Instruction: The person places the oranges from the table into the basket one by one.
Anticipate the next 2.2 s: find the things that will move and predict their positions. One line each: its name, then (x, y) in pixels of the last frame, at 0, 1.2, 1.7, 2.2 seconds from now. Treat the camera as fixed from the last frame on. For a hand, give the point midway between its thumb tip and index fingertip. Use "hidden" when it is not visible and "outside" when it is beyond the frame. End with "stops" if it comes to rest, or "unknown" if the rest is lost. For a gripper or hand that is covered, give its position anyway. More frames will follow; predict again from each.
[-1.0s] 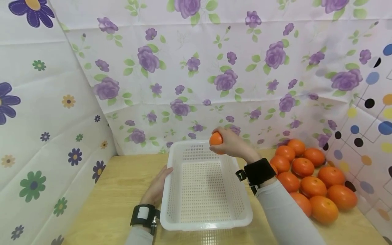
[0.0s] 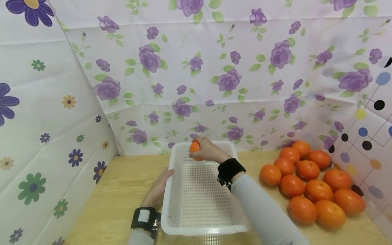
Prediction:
orange: (196, 149) (187, 165) stops
right hand: (189, 148) (181, 164) (183, 161) (183, 160)

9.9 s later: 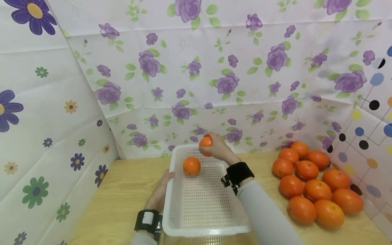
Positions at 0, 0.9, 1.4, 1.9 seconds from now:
orange: (206, 146) (209, 160) (209, 163) (209, 165)
right hand: (200, 141) (201, 158) (201, 161) (201, 163)

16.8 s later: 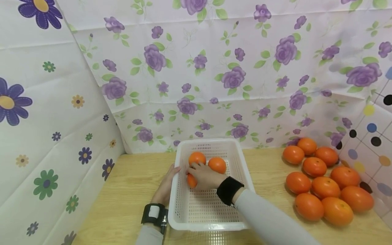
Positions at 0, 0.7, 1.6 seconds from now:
right hand: (188, 180) (184, 173) (186, 155)

